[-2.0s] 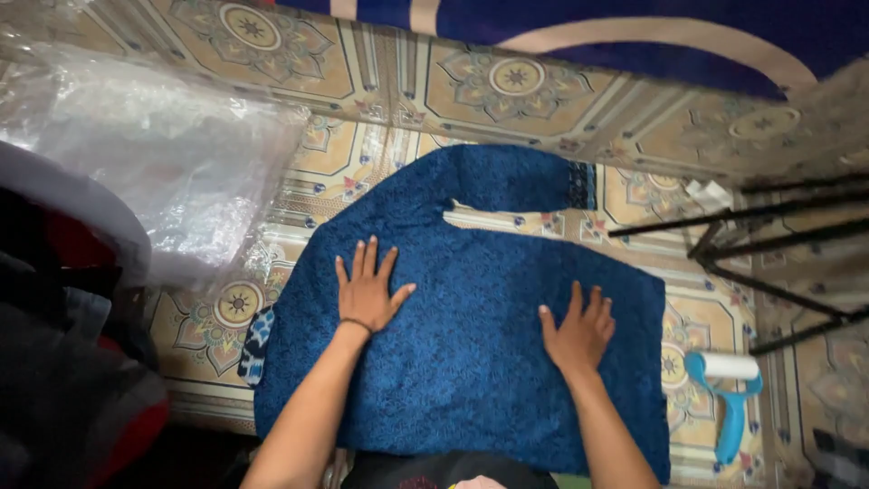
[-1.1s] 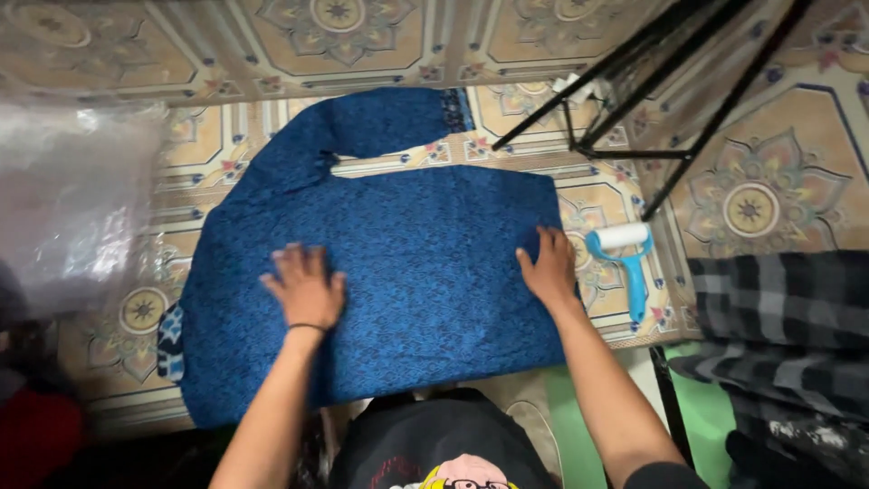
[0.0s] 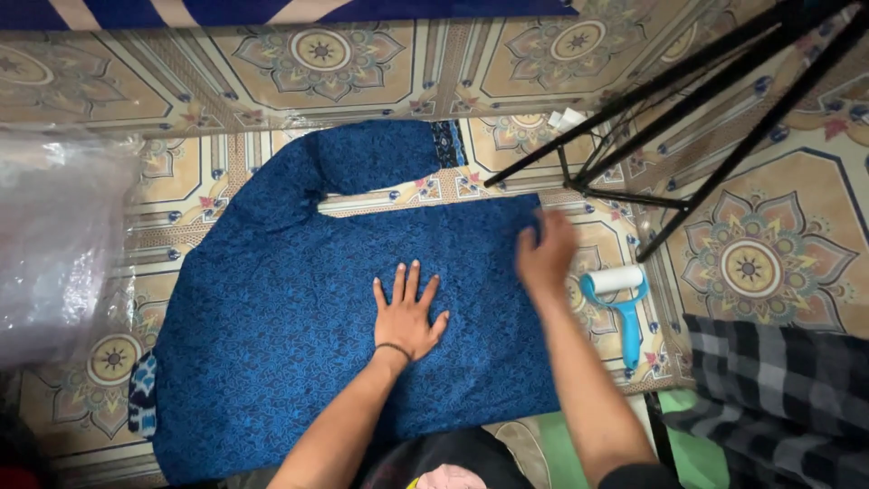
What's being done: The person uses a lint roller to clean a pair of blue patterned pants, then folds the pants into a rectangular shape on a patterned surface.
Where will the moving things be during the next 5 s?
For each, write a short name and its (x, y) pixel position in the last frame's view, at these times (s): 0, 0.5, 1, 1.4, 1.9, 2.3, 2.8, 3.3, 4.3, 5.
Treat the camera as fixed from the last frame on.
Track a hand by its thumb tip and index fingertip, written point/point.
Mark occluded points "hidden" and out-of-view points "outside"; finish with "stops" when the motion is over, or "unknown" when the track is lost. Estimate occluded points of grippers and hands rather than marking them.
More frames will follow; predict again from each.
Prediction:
lint roller with light blue handle: (622, 302) (622, 302) (610, 306) (538, 309) (519, 229) (533, 300) (462, 239) (480, 259) (310, 257) (377, 240)
left hand: (447, 315)/(438, 281) (459, 324)/(446, 280) (517, 366)/(510, 316) (464, 325)/(451, 285) (467, 331)/(453, 288) (462, 324)/(448, 287) (371, 310)/(351, 279) (371, 312)/(348, 280) (282, 324)/(253, 300) (263, 240)/(258, 219)
right hand: (529, 229)/(535, 212) (534, 301)/(551, 272) (606, 339)/(625, 318) (537, 337)/(555, 312) (515, 255)/(532, 234) (544, 325)/(549, 303) (468, 265)/(474, 243) (492, 288)/(492, 267) (332, 261)/(314, 247) (399, 251)/(384, 234)

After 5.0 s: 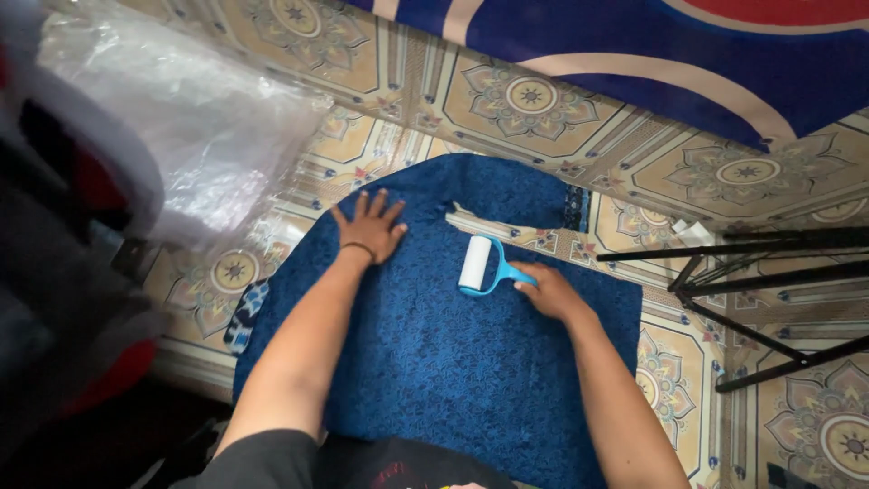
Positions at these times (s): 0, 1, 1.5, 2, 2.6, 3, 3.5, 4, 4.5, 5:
lint roller with light blue handle: (496, 268) (341, 228) (442, 281) (420, 305) (305, 292) (386, 322) (488, 369) (580, 427) outside (609, 396)
left hand: (403, 227)/(402, 207) (328, 309)/(304, 283) (325, 310)/(305, 292) (298, 339)/(275, 324) (284, 339)/(259, 324) (299, 335)/(274, 327) (406, 358)/(395, 328) (530, 417)/(536, 386) (559, 456)/(555, 402) (558, 474)/(554, 420)
right hand: (517, 286)/(507, 266) (359, 245)/(353, 227) (465, 301)/(459, 279) (447, 315)/(438, 300) (326, 310)/(323, 289) (409, 346)/(405, 322) (513, 391)/(504, 366) (600, 459)/(594, 430) outside (605, 421)/(611, 408)

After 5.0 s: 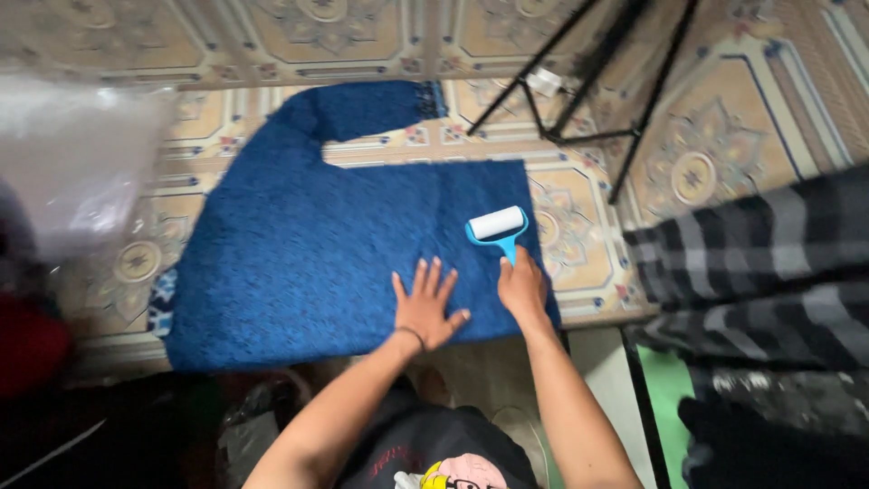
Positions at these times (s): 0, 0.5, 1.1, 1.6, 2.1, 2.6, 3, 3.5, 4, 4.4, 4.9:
blue patterned long-sleeved garment: (360, 249) (357, 258) (361, 277) (351, 271) (346, 284) (338, 284) stops
lint roller with light blue handle: (502, 239) (480, 227) (411, 200) (343, 112) (376, 116) (317, 219) (337, 208) (240, 227) (360, 195) (335, 185) (318, 200)
left hand: (467, 313)/(455, 274) (312, 270)/(288, 245) (301, 247)/(271, 223) (304, 266)/(280, 222) (282, 299)/(262, 236) (284, 268)/(241, 231) (279, 280)/(224, 245) (279, 282)/(205, 258) (286, 286)/(226, 245) (317, 240)/(272, 206) (317, 249)/(273, 210)
right hand: (505, 260)/(511, 250) (485, 249)/(493, 237) (423, 221)/(427, 210) (355, 126)/(358, 116) (388, 129)/(390, 119) (341, 230)/(333, 214) (357, 207)/(353, 200) (260, 229)/(254, 219) (380, 201)/(376, 189) (344, 205)/(354, 197) (311, 205)/(312, 207)

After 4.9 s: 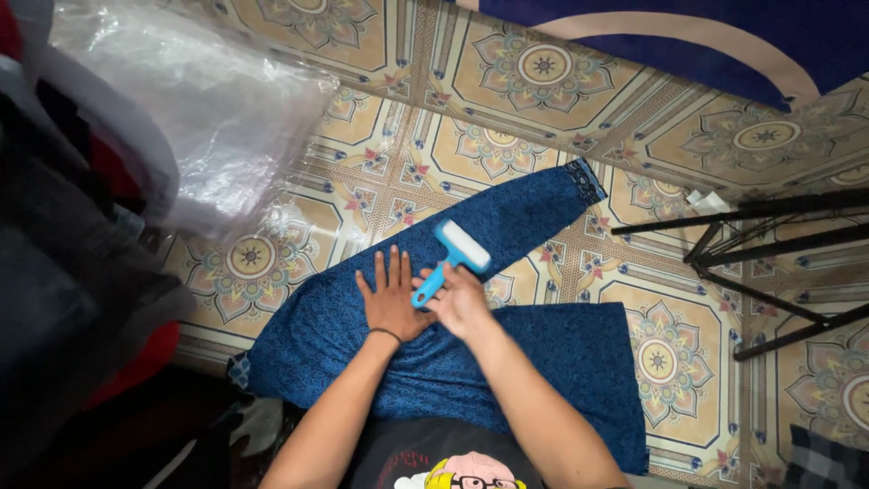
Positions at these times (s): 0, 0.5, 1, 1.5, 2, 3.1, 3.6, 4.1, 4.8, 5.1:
blue patterned long-sleeved garment: (437, 342) (437, 342) (437, 342) (437, 342) (437, 342) (437, 342) (437, 342) (446, 335) (474, 310) (482, 290)
lint roller with light blue handle: (452, 259) (473, 237) (571, 192) (447, 255) (485, 215) (510, 237) (589, 196) (571, 301) (597, 292) (601, 257)
left hand: (439, 314)/(406, 257) (442, 310)/(407, 256) (441, 308)/(406, 256) (433, 308)/(399, 254) (441, 311)/(397, 256) (445, 310)/(400, 255) (444, 308)/(401, 256) (418, 242)/(378, 213) (451, 266)/(423, 226) (467, 221)/(443, 185)
right hand: (444, 264)/(442, 264) (462, 239)/(455, 236) (558, 196)/(555, 197) (437, 266)/(435, 263) (471, 214)/(466, 212) (509, 237)/(502, 238) (584, 203)/(582, 202) (563, 319)/(574, 322) (597, 307)/(616, 306) (605, 270)/(624, 266)

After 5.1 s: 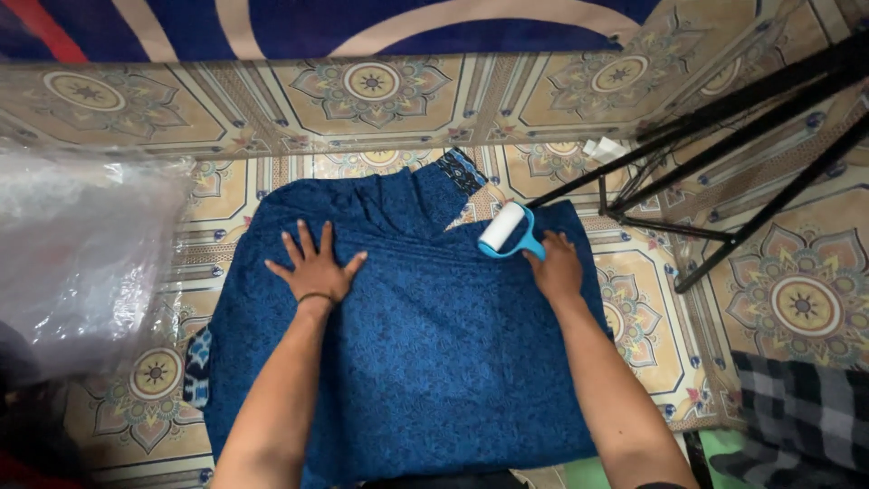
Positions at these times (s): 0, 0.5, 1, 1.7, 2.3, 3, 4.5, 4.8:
blue patterned long-sleeved garment: (401, 319) (406, 318) (416, 316) (431, 330) (431, 330) (409, 342) (400, 271) (397, 274)
lint roller with light blue handle: (517, 238) (519, 337) (512, 285) (675, 338) (685, 334) stops
left hand: (362, 255)/(328, 226) (368, 343)/(328, 315) (364, 294)/(330, 268) (579, 401)/(571, 358) (435, 378)/(417, 352) (275, 446)/(241, 451) (233, 293)/(229, 293) (246, 309)/(247, 279)
right hand: (523, 251)/(541, 240) (533, 352)/(547, 355) (520, 300)/(537, 295) (671, 362)/(689, 356) (528, 378)/(546, 344) (562, 380)/(591, 363) (593, 264)/(583, 259) (576, 273)/(591, 262)

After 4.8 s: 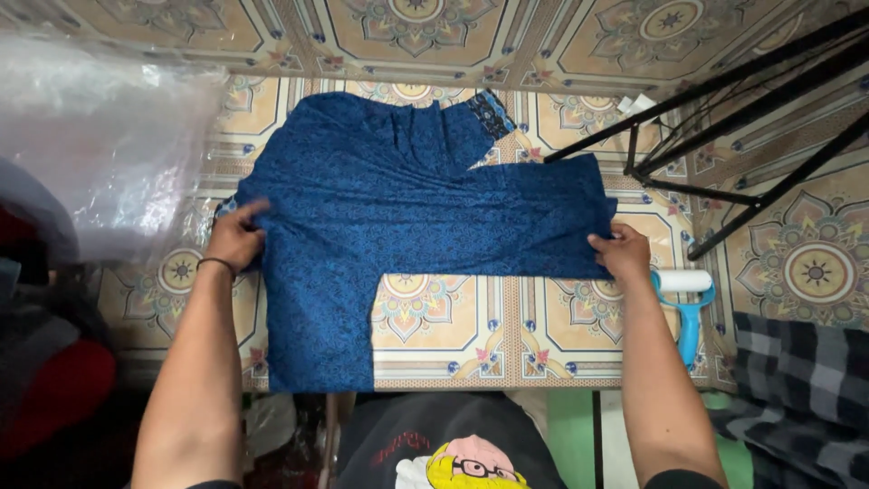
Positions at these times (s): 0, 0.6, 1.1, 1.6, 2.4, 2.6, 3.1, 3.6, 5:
blue patterned long-sleeved garment: (414, 211) (414, 211) (417, 217) (414, 216) (403, 223) (403, 229) (388, 230) (406, 222) (408, 219)
left hand: (265, 228)/(269, 199) (256, 216)/(250, 219) (232, 238)/(237, 232) (248, 222)/(245, 226) (251, 256)/(233, 269) (293, 329)/(273, 336) (357, 193)/(353, 205) (365, 162)/(364, 174) (260, 225)/(263, 217)
right hand: (590, 234)/(607, 226) (592, 239)/(603, 222) (606, 263)/(612, 258) (588, 230)/(600, 234) (347, 337)/(336, 322) (341, 315)/(347, 315) (356, 281)/(385, 248) (346, 252)/(360, 232) (596, 189)/(576, 189)

